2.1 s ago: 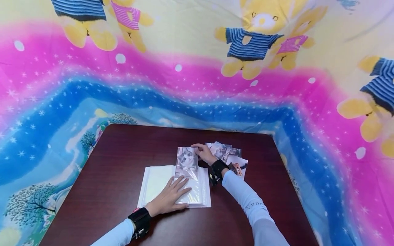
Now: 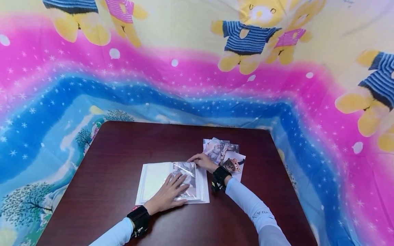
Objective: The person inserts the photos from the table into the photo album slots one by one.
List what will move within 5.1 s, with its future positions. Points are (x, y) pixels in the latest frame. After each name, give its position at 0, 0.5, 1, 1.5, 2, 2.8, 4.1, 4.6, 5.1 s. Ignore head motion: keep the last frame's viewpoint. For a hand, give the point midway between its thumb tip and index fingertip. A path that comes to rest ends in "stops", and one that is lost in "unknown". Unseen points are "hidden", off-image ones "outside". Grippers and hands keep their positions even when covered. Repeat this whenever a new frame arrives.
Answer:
photo of cat in orange hat: (233, 164) (233, 164) (233, 164) (233, 164) (233, 164) (230, 166) (230, 161) (206, 162) (193, 172)
left hand: (188, 194) (180, 169) (150, 163) (150, 174) (180, 179) (182, 183) (184, 185) (184, 174) (182, 170)
right hand: (191, 161) (187, 160) (163, 189) (174, 192) (222, 168) (240, 168) (241, 161) (217, 162) (205, 170)

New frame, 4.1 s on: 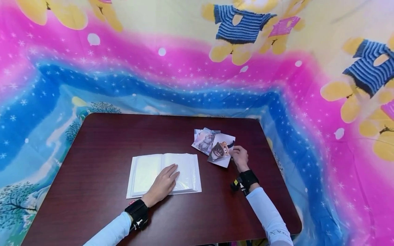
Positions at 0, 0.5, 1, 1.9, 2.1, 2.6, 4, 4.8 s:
photo of cat in orange hat: (221, 150) (198, 153) (185, 163) (177, 164) (182, 147) (180, 138) stops
left hand: (177, 176) (177, 165) (174, 162) (166, 164) (168, 165) (175, 168) stops
right hand: (231, 149) (209, 152) (196, 160) (186, 152) (193, 139) (190, 129) stops

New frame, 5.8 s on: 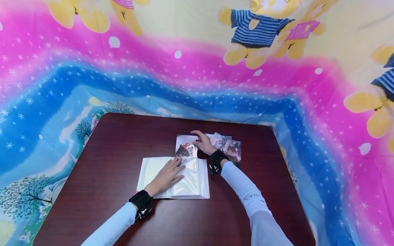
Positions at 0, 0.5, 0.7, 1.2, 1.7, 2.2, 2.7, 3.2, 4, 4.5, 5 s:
photo of cat in orange hat: (187, 152) (185, 162) (185, 164) (186, 169) (186, 173) (188, 176) (179, 171) hidden hidden hidden hidden
left hand: (184, 172) (185, 184) (186, 186) (187, 189) (188, 189) (190, 188) (177, 161) (152, 162) (181, 176) (187, 179) (189, 182)
right hand: (192, 138) (189, 145) (189, 147) (190, 151) (189, 157) (193, 159) (184, 155) (177, 174) (192, 177) (226, 155) (239, 157)

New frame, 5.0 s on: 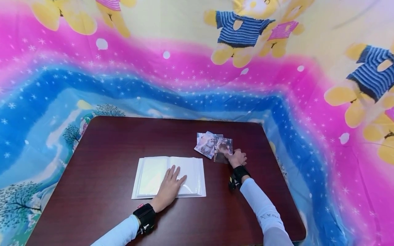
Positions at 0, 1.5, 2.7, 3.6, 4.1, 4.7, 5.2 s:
dark brown cat photo: (223, 150) (211, 152) (183, 168) (184, 138) (186, 142) (186, 143) (183, 149)
left hand: (182, 180) (184, 169) (173, 169) (181, 175) stops
right hand: (231, 154) (220, 157) (195, 158) (198, 134) (198, 137) (196, 134) (190, 138)

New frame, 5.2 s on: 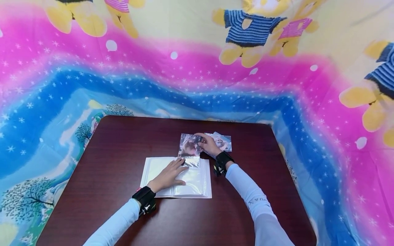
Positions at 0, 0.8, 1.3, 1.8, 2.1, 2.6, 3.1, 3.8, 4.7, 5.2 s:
dark brown cat photo: (190, 150) (188, 165) (187, 173) (188, 175) (185, 173) hidden hidden hidden hidden hidden
left hand: (187, 176) (189, 185) (191, 188) (191, 187) (186, 172) (157, 161) (150, 172) (190, 183) (194, 188) (190, 187)
right hand: (197, 139) (193, 149) (191, 157) (193, 156) (193, 158) (166, 179) (165, 185) (210, 153) (221, 150) (219, 149)

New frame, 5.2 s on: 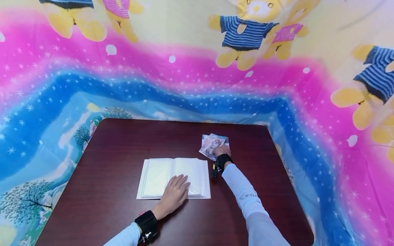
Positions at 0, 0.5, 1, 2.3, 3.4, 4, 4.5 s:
pastel gray kitten photo: (212, 146) (212, 140) (199, 154) (189, 166) (190, 141) (189, 147) (188, 147)
left hand: (189, 187) (189, 187) (180, 170) (177, 172) (186, 174) stops
right hand: (217, 149) (218, 146) (206, 159) (199, 152) (204, 137) (200, 138) (198, 136)

